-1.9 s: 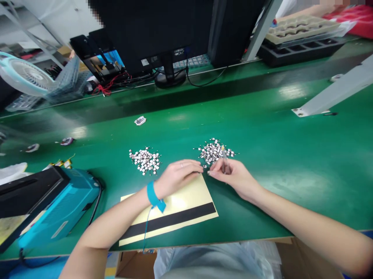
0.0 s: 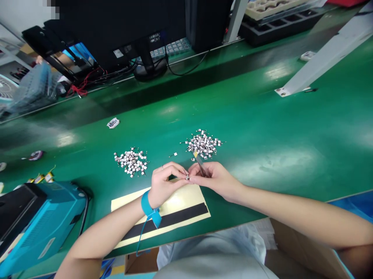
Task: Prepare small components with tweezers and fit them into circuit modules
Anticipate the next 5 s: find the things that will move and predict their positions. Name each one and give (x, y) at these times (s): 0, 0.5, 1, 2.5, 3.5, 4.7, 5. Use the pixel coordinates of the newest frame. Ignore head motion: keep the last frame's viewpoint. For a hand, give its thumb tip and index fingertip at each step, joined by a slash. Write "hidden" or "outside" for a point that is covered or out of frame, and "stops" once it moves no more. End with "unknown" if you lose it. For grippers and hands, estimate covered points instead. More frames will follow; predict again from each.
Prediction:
metal tweezers with yellow end: (200, 164) (202, 161) (201, 196) (201, 163) (204, 208) (194, 196) (202, 175)
yellow backing sheet with black strips: (164, 213) (164, 213) (164, 213) (164, 213) (161, 213) (157, 194) (158, 196)
small wired component: (175, 154) (175, 154) hidden (189, 174) hidden hidden hidden
left hand: (192, 181)/(185, 181) (194, 184)/(186, 183) (173, 159)/(181, 156) (189, 177)/(189, 177) (142, 156)/(145, 159) (183, 170)/(180, 167) (183, 172)/(181, 170)
right hand: (189, 180)/(192, 182) (188, 182)/(194, 180) (206, 193)/(201, 190) (189, 176)/(193, 176) (206, 219)/(200, 209) (207, 190)/(204, 191) (196, 182)/(200, 184)

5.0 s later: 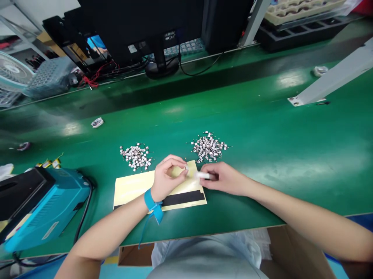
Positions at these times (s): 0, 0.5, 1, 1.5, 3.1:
metal tweezers with yellow end: (206, 176) (207, 164) (208, 163) (221, 143) hidden
small wired component: (186, 168) (192, 176) (193, 178) (203, 156) hidden
left hand: (188, 171)/(186, 169) (193, 180)/(191, 178) (193, 180)/(191, 179) (168, 156)/(174, 154) (187, 168)/(191, 162)
right hand: (200, 182)/(204, 185) (193, 178)/(197, 182) (193, 180)/(198, 182) (201, 159)/(208, 158) unknown

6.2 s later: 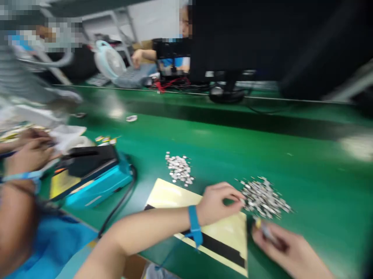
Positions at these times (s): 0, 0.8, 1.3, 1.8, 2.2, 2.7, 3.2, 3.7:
metal tweezers with yellow end: (269, 235) (279, 211) (281, 202) (245, 260) (235, 263) (234, 256) (287, 216) (271, 200)
small wired component: (242, 201) (254, 216) (254, 210) hidden hidden hidden hidden hidden
small wired component: hidden hidden hidden hidden hidden (223, 176) (236, 186) (240, 200)
left hand: (245, 204)/(247, 202) (251, 219)/(255, 217) (242, 204)/(249, 199) (184, 155)/(189, 156) (192, 152)/(195, 147) (222, 177)/(221, 175) (237, 191)/(232, 186) (245, 206)/(244, 198)
right hand: (252, 230)/(256, 238) (253, 219)/(259, 223) (260, 211)/(261, 211) (255, 263)/(242, 252) (259, 268)/(242, 253) (254, 269)/(243, 260) (262, 222)/(261, 224) (248, 209)/(247, 210)

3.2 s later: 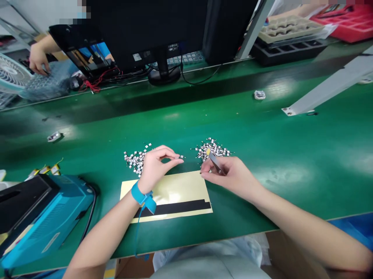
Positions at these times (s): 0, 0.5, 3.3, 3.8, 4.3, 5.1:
metal tweezers with yellow end: (215, 161) (201, 156) hidden hidden hidden hidden
white-cased circuit module: (55, 137) (55, 137) hidden (108, 112) (130, 93) (177, 140)
small wired component: (182, 157) (182, 168) hidden hidden hidden hidden
left hand: (183, 161)/(179, 159) (188, 169)/(184, 164) (73, 117)/(71, 117) (113, 111)/(111, 111) (139, 102)/(133, 93) (179, 158)/(180, 121)
right hand: (201, 175)/(204, 176) (187, 171)/(190, 172) unknown

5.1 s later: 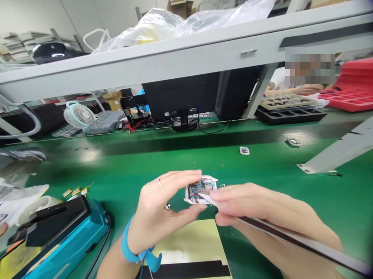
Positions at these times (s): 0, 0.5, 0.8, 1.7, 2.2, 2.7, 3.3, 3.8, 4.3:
white-tipped tweezers: (274, 230) (261, 235) (263, 221) (270, 219) (272, 233) (272, 234) (273, 223) outside hidden
white-cased circuit module: (201, 190) (205, 192) (205, 192) (209, 198) (208, 205) (209, 207) (206, 197) (162, 158) (149, 159)
left hand: (201, 203)/(203, 179) (205, 204)/(209, 189) (204, 205)/(196, 208) (211, 216)/(208, 215) (218, 224)/(205, 208) (216, 225)/(205, 206) (213, 217)/(205, 203) (169, 158)/(167, 155) (231, 155)/(222, 147)
right hand: (222, 220)/(218, 217) (237, 232)/(223, 228) (232, 232)/(233, 210) (236, 232)/(234, 210) (249, 246)/(237, 226) (253, 239)/(239, 233) (241, 220)/(240, 221) unknown

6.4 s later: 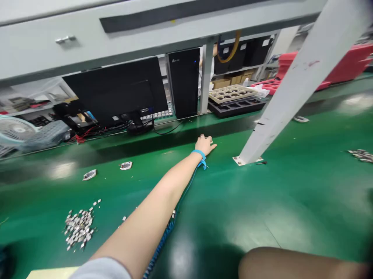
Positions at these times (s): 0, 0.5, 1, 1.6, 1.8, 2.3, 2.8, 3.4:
white-cased circuit module: hidden (191, 124) outside (25, 247) (16, 259) outside outside outside
left hand: (216, 145)/(211, 142) (194, 130)/(193, 123) (75, 242)/(58, 186) (51, 252)/(51, 261) (51, 266)/outside outside outside outside

